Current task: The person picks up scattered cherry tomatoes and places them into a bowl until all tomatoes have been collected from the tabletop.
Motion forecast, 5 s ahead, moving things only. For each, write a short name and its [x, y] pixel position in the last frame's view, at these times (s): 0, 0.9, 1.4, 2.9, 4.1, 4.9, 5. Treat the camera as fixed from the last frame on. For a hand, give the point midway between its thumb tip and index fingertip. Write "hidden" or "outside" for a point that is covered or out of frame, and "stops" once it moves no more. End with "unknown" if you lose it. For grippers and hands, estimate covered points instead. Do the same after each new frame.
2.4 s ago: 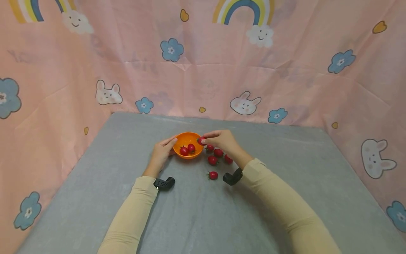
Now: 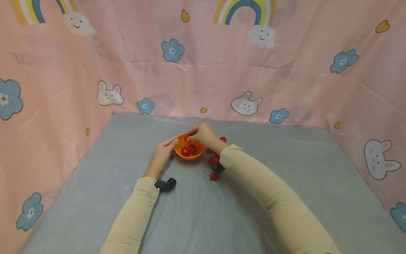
right hand: [193, 137] [191, 142] [197, 138] [216, 164] [219, 174] stops

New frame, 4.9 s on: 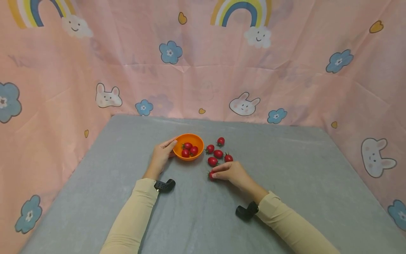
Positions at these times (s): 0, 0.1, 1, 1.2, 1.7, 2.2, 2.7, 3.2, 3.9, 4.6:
red cherry tomato: [212, 175] [212, 174] [206, 155] [204, 151] [200, 139] [197, 135] [189, 137] [183, 142] [182, 145] [179, 151]
right hand: [216, 172] [216, 171] [211, 152] [209, 149] [206, 137] [201, 133] [194, 134] [188, 140] stops

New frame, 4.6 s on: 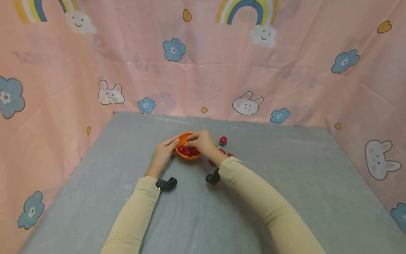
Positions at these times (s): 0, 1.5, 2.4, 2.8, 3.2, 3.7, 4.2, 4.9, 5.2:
red cherry tomato: [231, 160] [231, 160] [231, 160] [231, 160] [231, 160] [231, 159] [232, 157] [232, 151] [230, 150]
right hand: [191, 142] [235, 145] [240, 151] [239, 152] [238, 153] [237, 155] [239, 154] [238, 148] [236, 146]

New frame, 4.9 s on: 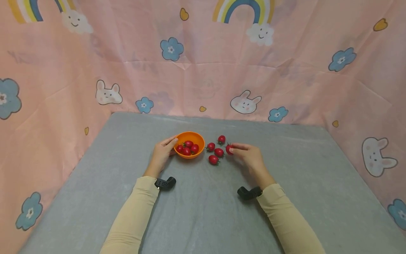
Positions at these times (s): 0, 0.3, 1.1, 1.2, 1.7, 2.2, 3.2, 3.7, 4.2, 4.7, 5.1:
red cherry tomato: [230, 150] [228, 149] [221, 144] [219, 143] [207, 140] [199, 137] [194, 138] stops
right hand: [237, 147] [234, 145] [228, 141] [225, 141] [213, 138] [204, 135] [199, 137] [198, 139] [199, 138] [208, 132] [221, 129]

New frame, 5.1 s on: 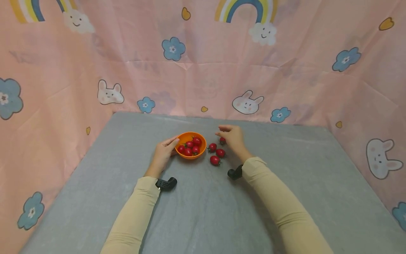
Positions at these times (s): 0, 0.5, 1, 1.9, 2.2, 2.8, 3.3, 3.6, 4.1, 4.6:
red cherry tomato: [223, 140] [223, 140] [223, 140] [223, 137] [221, 136] [210, 133] [202, 134] [197, 135] [191, 137] [187, 140]
right hand: [223, 129] [228, 131] [229, 135] [228, 136] [226, 134] [215, 131] [206, 131] [201, 132] [196, 135] [191, 138]

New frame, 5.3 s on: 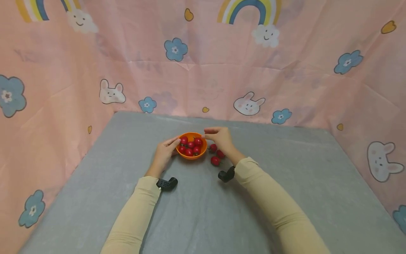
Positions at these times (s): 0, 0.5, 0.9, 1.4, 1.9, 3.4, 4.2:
red cherry tomato: [221, 154] [221, 154] [221, 154] [221, 154] [221, 153] [198, 139] [192, 148]
right hand: [209, 133] [221, 138] [224, 141] [227, 148] [226, 151] [201, 138] [195, 147]

